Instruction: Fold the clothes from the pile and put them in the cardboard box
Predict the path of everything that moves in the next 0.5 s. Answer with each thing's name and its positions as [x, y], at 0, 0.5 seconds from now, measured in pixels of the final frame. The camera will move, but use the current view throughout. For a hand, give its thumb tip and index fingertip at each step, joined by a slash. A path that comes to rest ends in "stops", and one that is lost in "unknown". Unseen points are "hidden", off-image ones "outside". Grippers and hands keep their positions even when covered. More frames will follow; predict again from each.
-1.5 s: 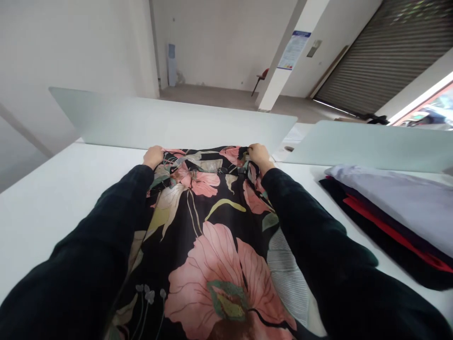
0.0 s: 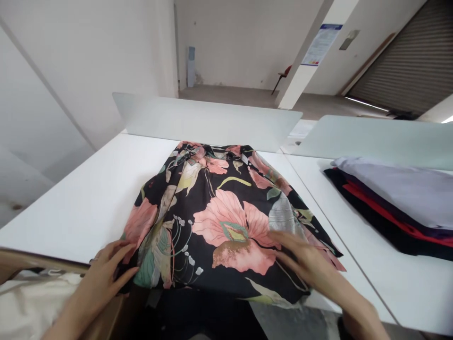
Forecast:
left hand: [134, 264]/[137, 246] [148, 236]/[150, 232]
right hand: [274, 250]/[264, 236] [213, 301]/[204, 296]

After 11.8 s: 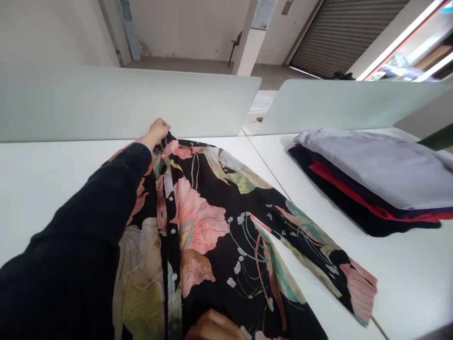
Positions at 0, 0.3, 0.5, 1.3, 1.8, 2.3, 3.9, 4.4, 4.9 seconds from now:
black floral shirt: hidden [177, 240] [174, 246] [180, 253] [185, 250] [183, 251] [166, 264] [160, 271] [171, 252]

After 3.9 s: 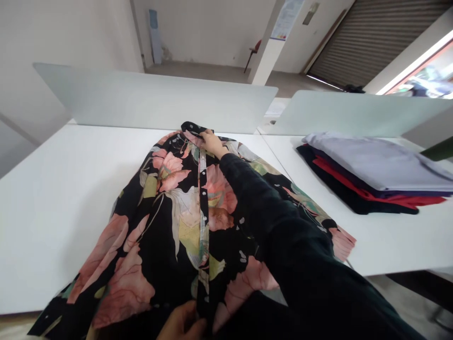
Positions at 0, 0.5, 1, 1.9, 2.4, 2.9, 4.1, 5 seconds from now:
black floral shirt: [202, 210] [201, 210] [203, 206] [199, 201] [196, 204] [194, 200] [203, 208] [206, 215]
left hand: [214, 323]/[217, 316] [169, 339]/[178, 307] unknown
right hand: [204, 142]/[200, 136] [268, 214]/[254, 201] [290, 241]/[283, 235] [322, 231]/[321, 219] [268, 235]/[263, 220] [263, 246]/[257, 230] [261, 307]/[251, 306] outside

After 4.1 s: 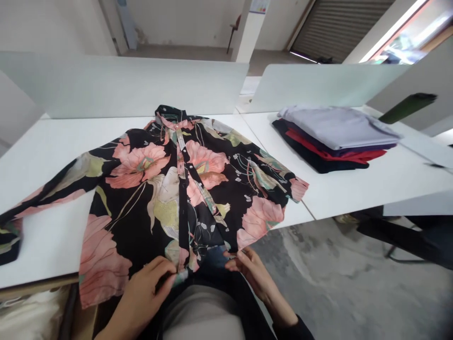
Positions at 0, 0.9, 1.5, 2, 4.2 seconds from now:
left hand: [174, 275]/[177, 280] [171, 252]/[181, 250] [192, 266]/[202, 260] [193, 271]/[201, 273] [207, 257]/[209, 221]
right hand: [235, 250]/[230, 254] [225, 268]/[215, 277] [214, 282]/[206, 286] unknown

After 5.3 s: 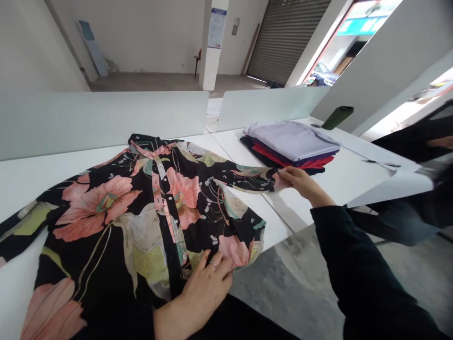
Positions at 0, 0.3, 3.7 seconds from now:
black floral shirt: [159, 217] [159, 218] [163, 227]
left hand: [228, 290]/[229, 276] [226, 290]/[225, 288] outside
right hand: [275, 174]/[280, 176] [286, 158]/[289, 156] [197, 187]/[193, 184]

